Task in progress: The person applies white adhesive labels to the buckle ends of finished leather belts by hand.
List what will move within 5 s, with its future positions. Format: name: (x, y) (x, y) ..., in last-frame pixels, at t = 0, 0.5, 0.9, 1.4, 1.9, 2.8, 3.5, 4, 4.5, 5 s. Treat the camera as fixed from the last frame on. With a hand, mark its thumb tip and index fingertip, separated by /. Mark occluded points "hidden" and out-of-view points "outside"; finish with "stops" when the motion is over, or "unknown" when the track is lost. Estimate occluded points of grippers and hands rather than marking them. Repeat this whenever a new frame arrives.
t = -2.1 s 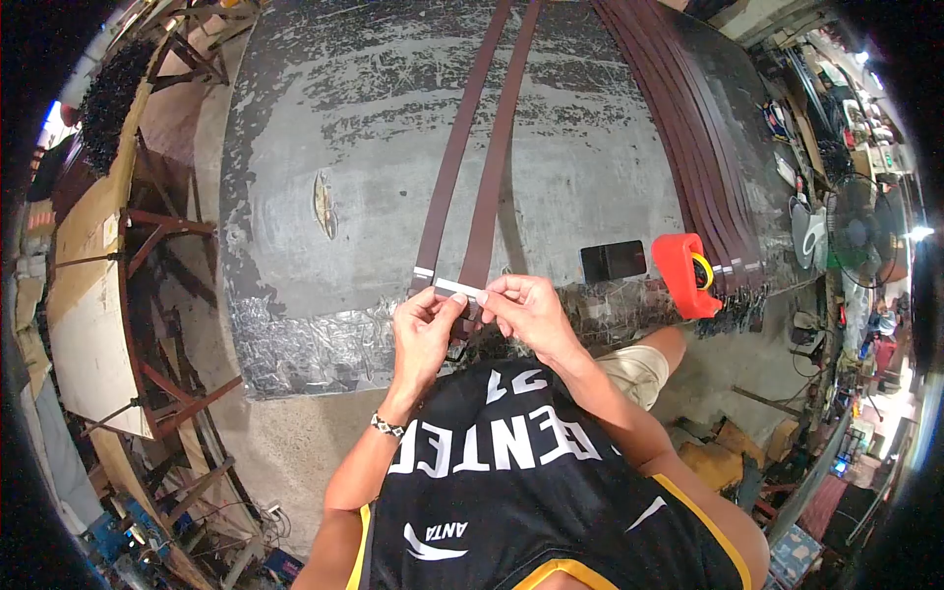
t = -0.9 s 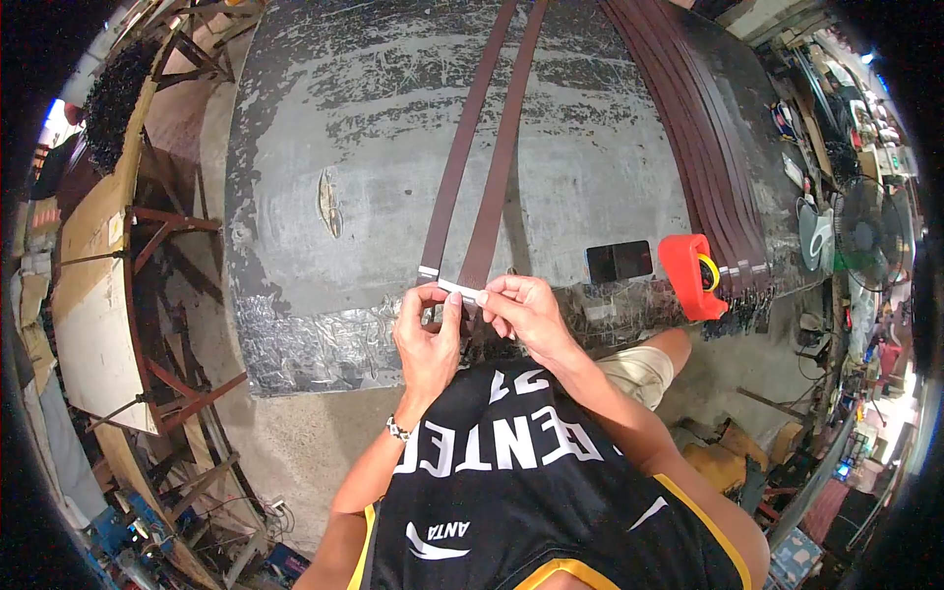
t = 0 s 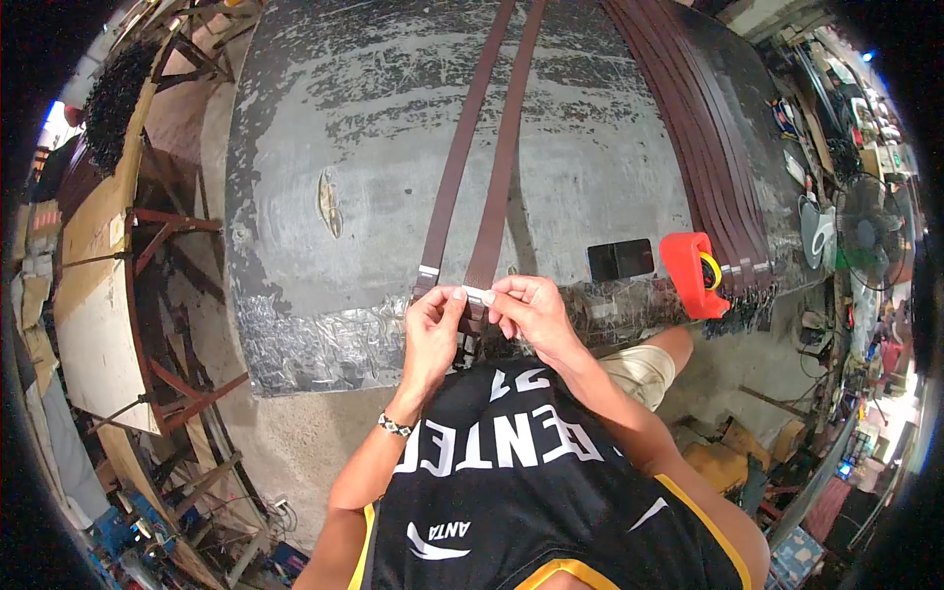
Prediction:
brown leather belt with buckle: (499, 180) (539, 179) (468, 174) (495, 175) (493, 175) (488, 177) (481, 189) stops
white label strip: (478, 294) (462, 279) (478, 276) (492, 277) (493, 279) (488, 280) stops
left hand: (460, 290)/(472, 296) (449, 273)/(465, 284) (472, 275)/(494, 295) (477, 288)/(485, 299) (486, 295)/(488, 299) (480, 282)/(486, 280) (471, 290)/(470, 269) (469, 291)/(470, 276) (469, 291)/(469, 278) (478, 301)/(473, 281)
right hand: (490, 295)/(488, 305) (480, 279)/(475, 269) (491, 274)/(493, 272) (506, 275)/(510, 277) (510, 278)/(514, 266) (506, 285)/(509, 274) (495, 286)/(495, 275) stops

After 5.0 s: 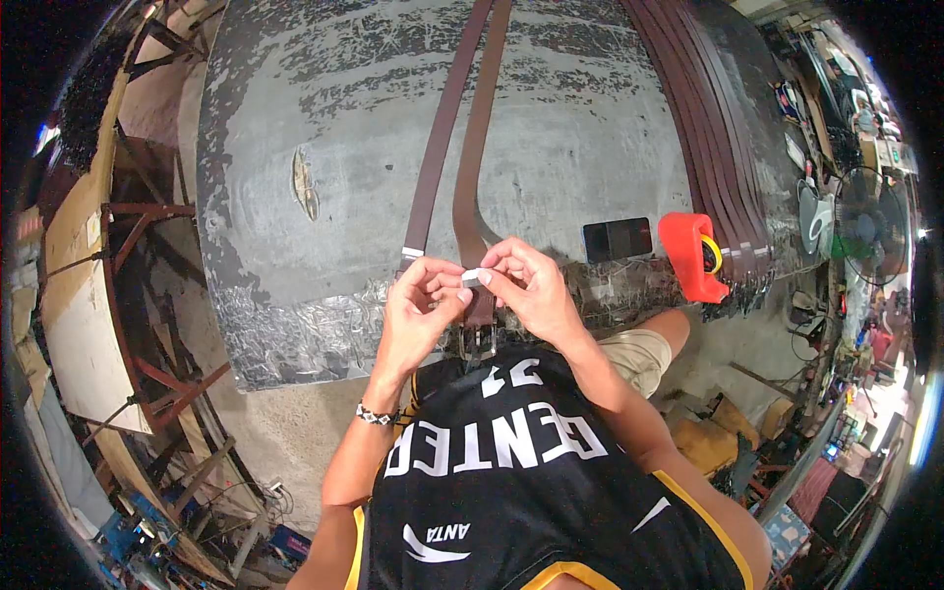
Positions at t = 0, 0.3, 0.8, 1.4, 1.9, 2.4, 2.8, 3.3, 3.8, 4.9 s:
brown leather belt with buckle: (469, 170) (470, 170) (470, 169) (470, 169) (471, 169) (472, 167) (477, 166) (483, 166) (478, 164) (489, 166)
white label strip: (474, 274) (477, 270) (477, 271) (480, 275) (479, 276) (481, 275) (486, 275) (489, 277) (490, 282) (497, 286)
left hand: (467, 294)/(461, 272) (475, 302)/(464, 267) (475, 301)/(464, 269) (477, 303)/(467, 273) (474, 300)/(466, 275) (466, 278)/(470, 286) (468, 276)/(470, 285) (469, 279)/(474, 287) (479, 288)/(477, 292) (483, 293)/(482, 300)
right hand: (484, 275)/(488, 268) (490, 272)/(494, 268) (489, 275)/(490, 268) (491, 278)/(491, 274) (491, 277)/(493, 273) (495, 278)/(494, 272) (499, 280)/(500, 255) (502, 287)/(509, 251) (501, 288)/(514, 255) (505, 293)/(514, 301)

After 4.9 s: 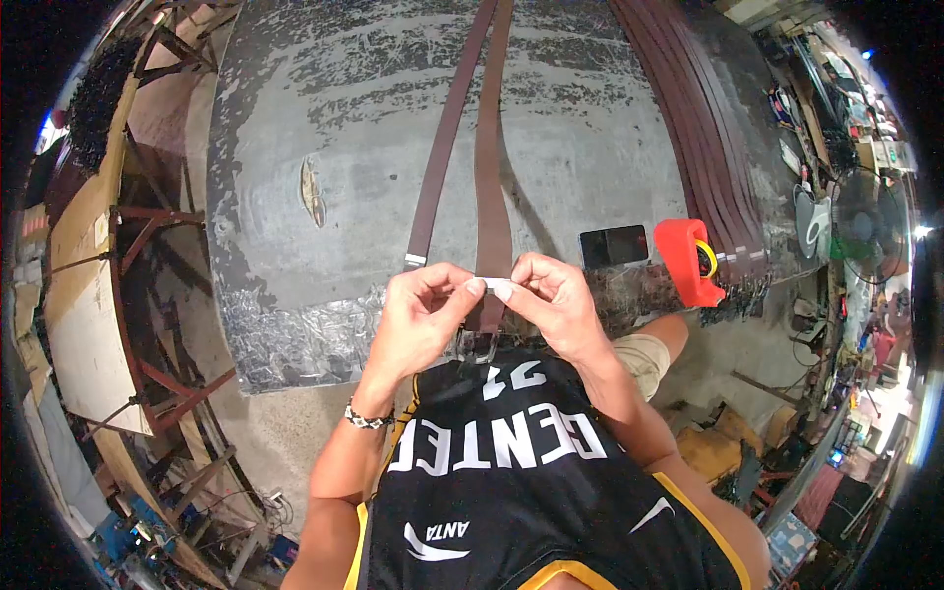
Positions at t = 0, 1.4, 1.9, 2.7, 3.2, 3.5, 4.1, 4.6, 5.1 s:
white label strip: (494, 282) (505, 291) (502, 279) (506, 276) (508, 283) (507, 285) (504, 288) (512, 292) (513, 295)
left hand: (481, 287)/(481, 295) (489, 298)/(491, 298) (489, 295)/(490, 285) (494, 291)/(496, 278) (493, 305)/(496, 285) (496, 306)/(491, 290) (494, 300)/(490, 298) stops
right hand: (502, 288)/(510, 296) (514, 298)/(525, 303) (520, 289)/(529, 269) (525, 291)/(532, 276) (528, 289)/(534, 272) (526, 291)/(529, 276) (525, 297)/(523, 286) (528, 296)/(537, 258) (523, 300)/(535, 307)

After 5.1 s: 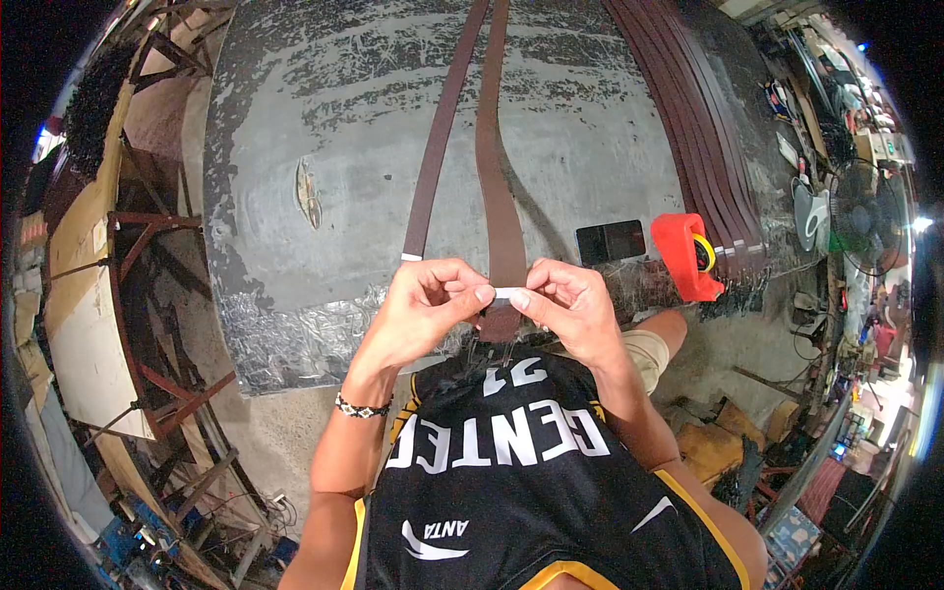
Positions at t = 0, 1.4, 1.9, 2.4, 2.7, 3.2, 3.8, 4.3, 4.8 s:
left hand: (492, 293)/(489, 299) (491, 289)/(484, 297) (495, 293)/(490, 301) (488, 292)/(489, 295) (491, 287)/(492, 292) (503, 312)/(510, 301) (496, 292)/(502, 292) (503, 294)/(506, 297) (499, 295)/(500, 289)
right hand: (516, 298)/(528, 304) (511, 292)/(516, 295) (511, 295)/(524, 299) (511, 295)/(524, 300) (511, 289)/(526, 296) (516, 283)/(535, 295) stops

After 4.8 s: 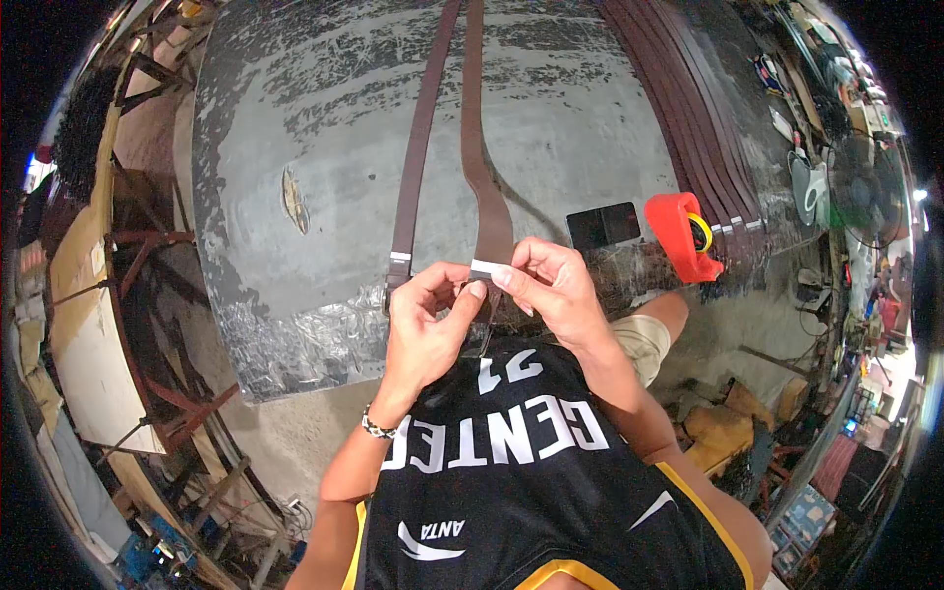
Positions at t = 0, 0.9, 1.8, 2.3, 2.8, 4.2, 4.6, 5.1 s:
brown leather belt with buckle: (476, 170) (516, 134) (541, 142) (537, 141) (541, 142) (539, 147) (530, 150) (521, 147)
piece of clear tape: hidden hidden hidden hidden hidden (711, 279) (710, 279) (704, 310)
left hand: (480, 288)/(482, 282) (466, 283)/(464, 288) (482, 289)/(478, 298) (475, 290)/(472, 297) (475, 289)/(475, 294) (481, 288)/(480, 295) (478, 290)/(476, 294) (472, 288)/(469, 296)
right hand: (499, 274)/(510, 282) (704, 256)/(699, 256) (716, 265)/(712, 263) (722, 266)/(717, 269) (730, 274)/(724, 271) (720, 279)/(715, 276) (719, 279)/(715, 278) (712, 308)/(709, 307)

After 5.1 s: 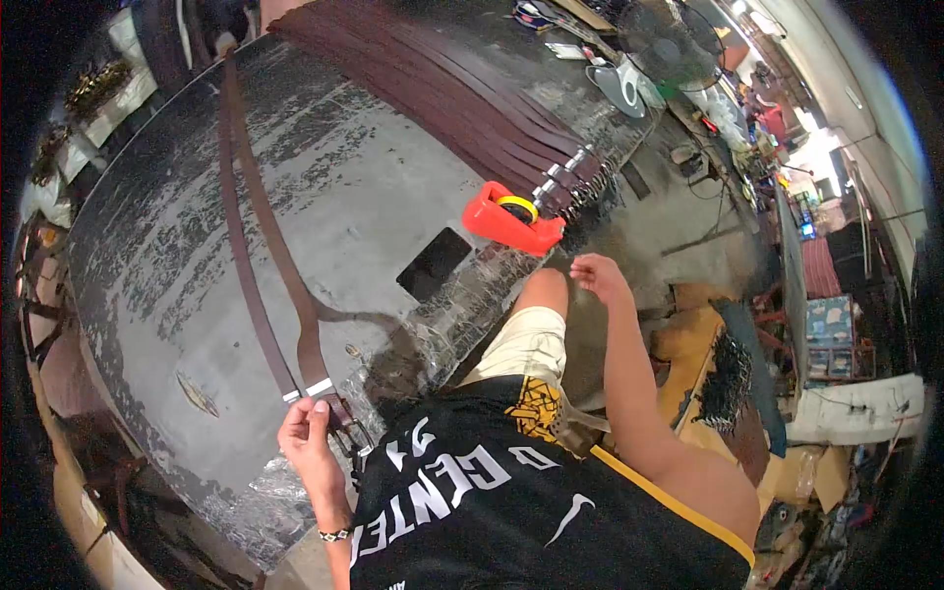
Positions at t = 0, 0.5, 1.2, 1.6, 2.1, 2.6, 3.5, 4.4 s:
brown leather belt with buckle: (289, 273) (281, 277) (264, 313) (261, 320) (260, 329) (261, 331) (264, 333) (261, 339)
white label strip: (319, 386) (326, 383) (326, 387) (331, 388) (328, 393) (332, 394) (336, 399) (322, 403)
piece of clear tape: (571, 267) (518, 266) (390, 342) (336, 395) (330, 399) hidden hidden hidden
left hand: (320, 402)/(323, 408) (328, 399)/(330, 401) (329, 405)/(331, 400) (333, 407)/(337, 401) (337, 406)/(340, 402) (338, 408)/(338, 404) (344, 411)/(345, 408) (328, 419)/(332, 414)
right hand: (577, 260)/(574, 260) (528, 273)/(520, 269) (392, 341)/(376, 308) (340, 392)/(312, 360) (336, 398)/(306, 372) (337, 396)/(314, 371) (337, 395)/(319, 359) (330, 402)/(298, 358)

